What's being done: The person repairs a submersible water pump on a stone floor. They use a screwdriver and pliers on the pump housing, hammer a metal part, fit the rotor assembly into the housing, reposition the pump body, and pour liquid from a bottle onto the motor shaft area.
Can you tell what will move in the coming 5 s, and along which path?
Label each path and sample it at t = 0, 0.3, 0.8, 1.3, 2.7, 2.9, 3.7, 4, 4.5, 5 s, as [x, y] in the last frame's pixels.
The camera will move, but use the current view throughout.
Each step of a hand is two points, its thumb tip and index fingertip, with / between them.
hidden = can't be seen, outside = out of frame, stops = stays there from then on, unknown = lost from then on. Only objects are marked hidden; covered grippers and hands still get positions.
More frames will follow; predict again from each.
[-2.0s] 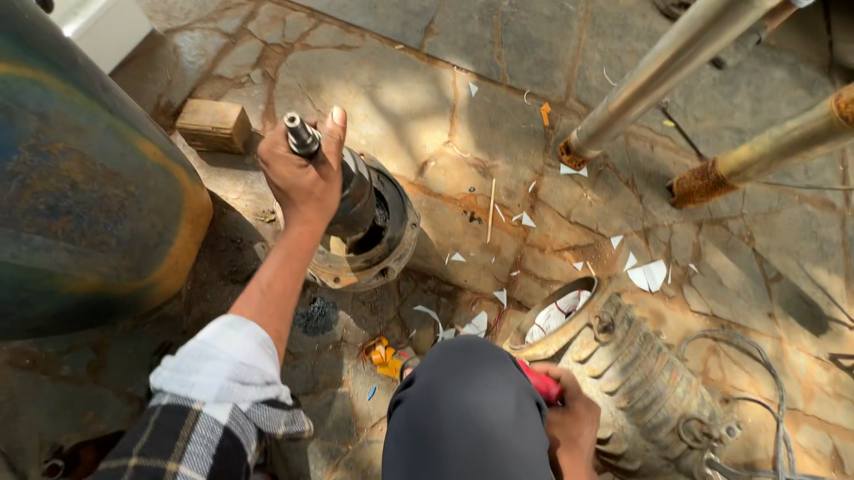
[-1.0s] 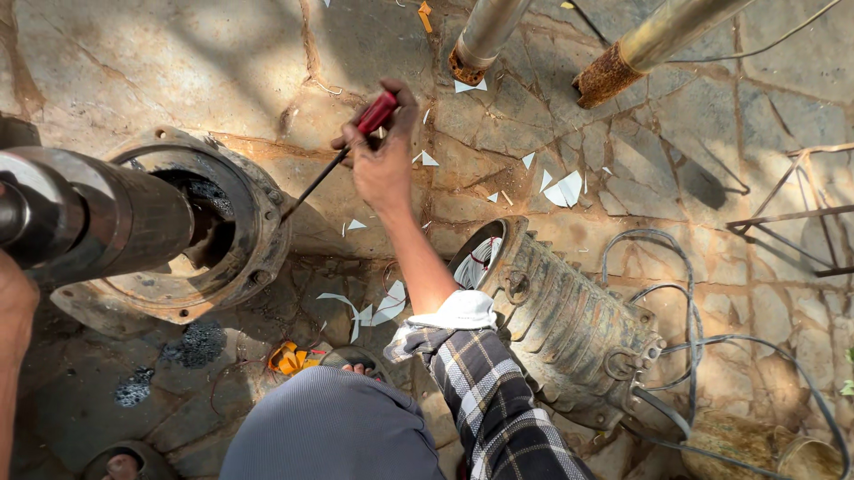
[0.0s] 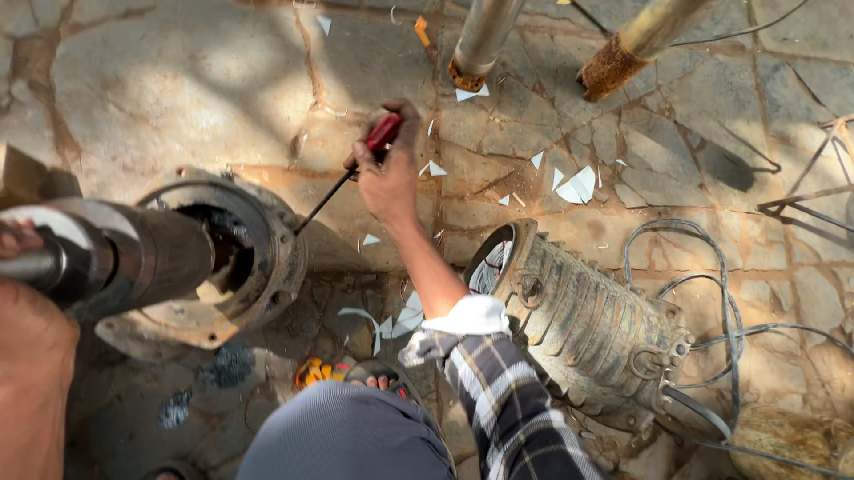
red-handled screwdriver: [375, 139] [353, 151] [362, 171] [388, 173] [292, 363] [311, 382] [262, 419] [263, 408] [279, 381] [284, 374]
left hand: [21, 244]/[52, 267] outside/[20, 252] outside/[29, 214] [18, 178]/[34, 209] [44, 159]/[63, 198] [79, 158]/[65, 189] [279, 367]/[286, 361] [274, 374]/[278, 365] [291, 347]/[300, 339] [294, 349]/[314, 336]
right hand: [352, 151]/[377, 108] [347, 157]/[367, 110] [351, 169]/[373, 129] [368, 178]/[390, 139] [294, 384]/[266, 397] [342, 367]/[325, 419] outside [227, 471]/outside [261, 441]/[264, 459] [278, 432]/[282, 464]

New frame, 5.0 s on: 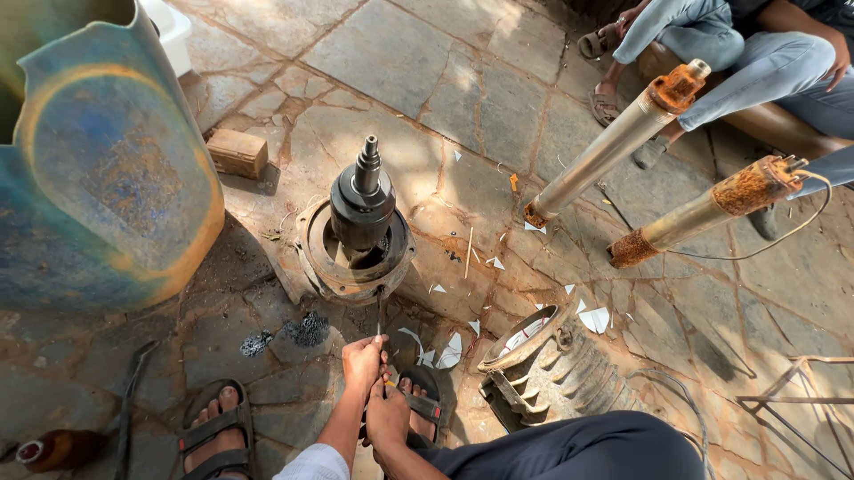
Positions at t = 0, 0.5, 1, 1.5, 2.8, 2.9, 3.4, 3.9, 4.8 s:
red-handled screwdriver: [379, 333] [377, 331] [376, 333] [395, 373] [382, 366] [385, 375] [382, 371] [363, 350] [350, 342]
left hand: [384, 325]/[395, 326] [382, 321]/[392, 321] [381, 318]/[391, 318] [404, 333]/[413, 334] [372, 318]/[383, 321] [370, 318]/[380, 319] [359, 317]/[371, 321] [341, 297]/[354, 307] [320, 288]/[331, 305]
right hand: [374, 359]/[359, 390] [376, 361]/[364, 389] [374, 365]/[366, 386] [390, 378]/[377, 402] [375, 364]/[380, 373] [376, 363]/[386, 368] [374, 359]/[379, 371] [363, 340]/[373, 340] [348, 342]/[354, 350]

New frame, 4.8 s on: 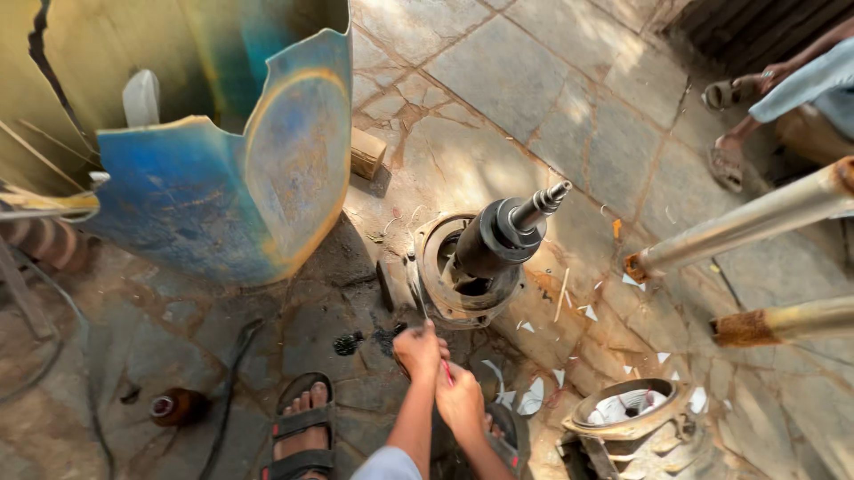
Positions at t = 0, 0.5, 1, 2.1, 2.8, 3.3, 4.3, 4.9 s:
red-handled screwdriver: [444, 365] [435, 366] [438, 361] [444, 359] [439, 356] [448, 395] [437, 375] [421, 371]
small dark metal pliers: hidden hidden hidden hidden hidden [419, 333] [411, 313] [407, 299]
left hand: [430, 306]/[438, 325] [425, 303]/[427, 325] [426, 303]/[430, 324] [360, 291]/[382, 307] [428, 300]/[441, 316] [438, 314]/[437, 319] [422, 294]/[417, 295] [423, 285]/[416, 287]
right hand: [438, 364]/[439, 371] [423, 353]/[424, 366] [433, 361]/[434, 370] [436, 362]/[439, 374] [435, 355]/[430, 365] [452, 400]/[450, 374] [437, 361]/[430, 343] [428, 354]/[425, 338]

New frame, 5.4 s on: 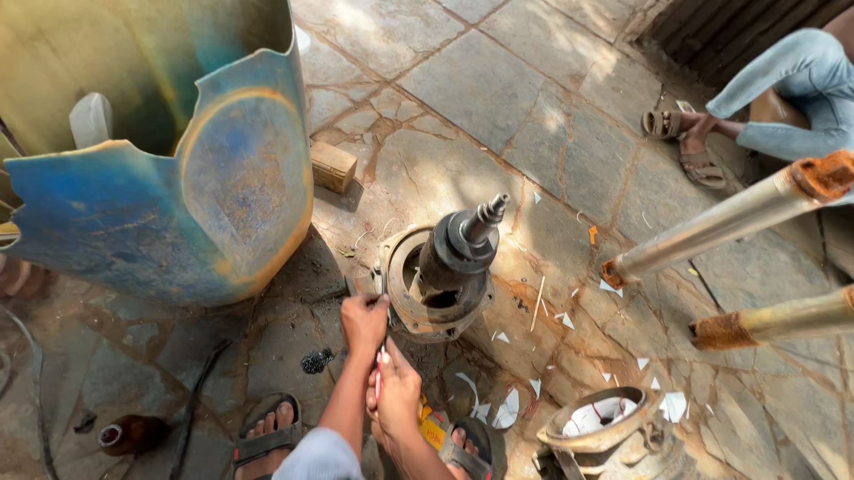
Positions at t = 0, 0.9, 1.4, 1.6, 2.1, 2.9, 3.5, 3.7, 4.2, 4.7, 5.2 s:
red-handled screwdriver: [379, 376] [380, 353] [386, 348] [386, 381] [424, 347] [439, 403] [423, 407] [426, 421] [432, 415] [416, 421] [408, 408]
small dark metal pliers: [372, 301] [377, 283] [376, 292] [376, 311] [381, 326] [389, 349] [385, 323] [389, 335] [390, 336] [389, 336] [383, 321]
left hand: [388, 294]/[379, 293] [393, 272]/[382, 272] [391, 280]/[383, 281] [390, 305]/[382, 306] [375, 294]/[379, 314] [390, 311]/[401, 341] [398, 311]/[406, 320] [402, 324]/[405, 334] [403, 319]/[409, 332] [396, 316]/[394, 329] [395, 306]/[389, 320]
right hand: [382, 354]/[380, 333] [384, 319]/[379, 302] [385, 329]/[382, 310] [386, 359]/[389, 340] [417, 335]/[412, 314] [434, 402]/[435, 381] [418, 407]/[425, 382] [417, 414]/[424, 387] [427, 416]/[432, 390] [406, 411]/[416, 378] [400, 402]/[409, 378]

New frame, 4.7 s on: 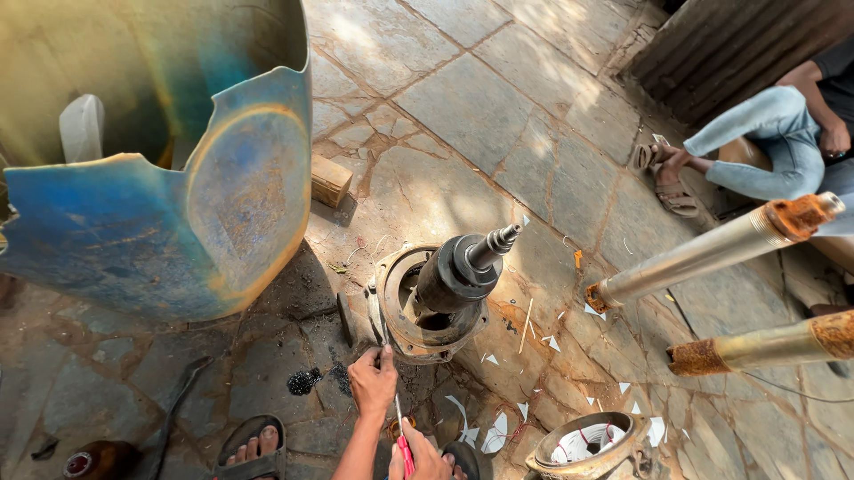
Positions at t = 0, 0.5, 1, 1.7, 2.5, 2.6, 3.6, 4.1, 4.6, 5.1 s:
red-handled screwdriver: [404, 448] [397, 434] [389, 417] [375, 404] hidden hidden [350, 409] [372, 450] [386, 414] [403, 393]
small dark metal pliers: [379, 357] [373, 342] [369, 329] [365, 323] [357, 352] [365, 355] [354, 324] [365, 364] hidden hidden
left hand: [387, 337]/[385, 350] [387, 327]/[380, 341] [381, 318]/[376, 325] [379, 310]/[383, 320] [371, 336]/[364, 324] [377, 345]/[371, 331] [370, 313]/[364, 302] [374, 357]/[366, 340] [376, 341]/[368, 325] [374, 328]/[367, 319]
right hand: [394, 437]/[405, 403] [389, 427]/[398, 402] [381, 412]/[392, 385] [364, 401]/[381, 369] [457, 244]/[476, 216] [463, 243]/[464, 228] [478, 233]/[466, 227] [475, 234]/[464, 228] [463, 244]/[466, 232] [463, 244]/[466, 233]

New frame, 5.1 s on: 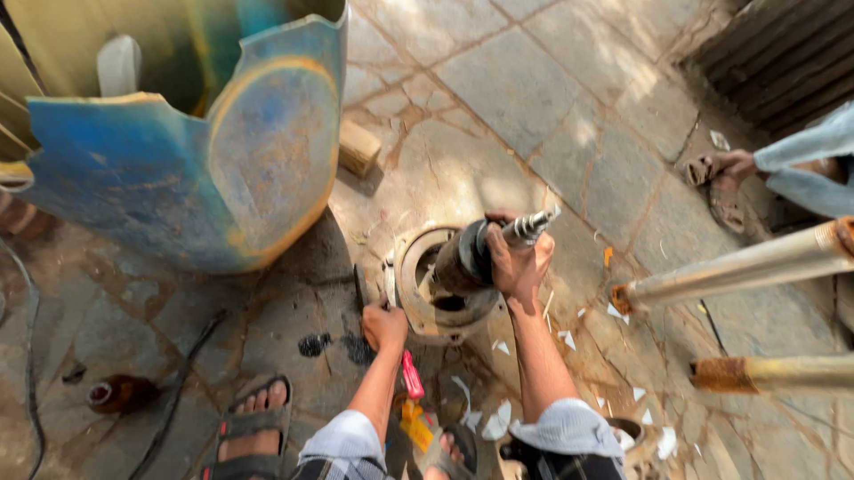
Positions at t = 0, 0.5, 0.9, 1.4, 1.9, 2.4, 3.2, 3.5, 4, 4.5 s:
red-handled screwdriver: [410, 371] [383, 368] [382, 359] [380, 353] [402, 388] [409, 367] [382, 366] [376, 372] [387, 393] [392, 378]
small dark metal pliers: hidden hidden hidden hidden [382, 321] [371, 314] [359, 307] [357, 303] [364, 321] [364, 315]
left hand: [388, 303]/[381, 292] [386, 299]/[385, 289] [385, 283]/[391, 275] [380, 288]/[382, 274] [387, 312]/[381, 302] [385, 302]/[377, 302] [373, 290]/[369, 301] [370, 286]/[372, 300] [377, 312]/[377, 326] [375, 302]/[370, 314]

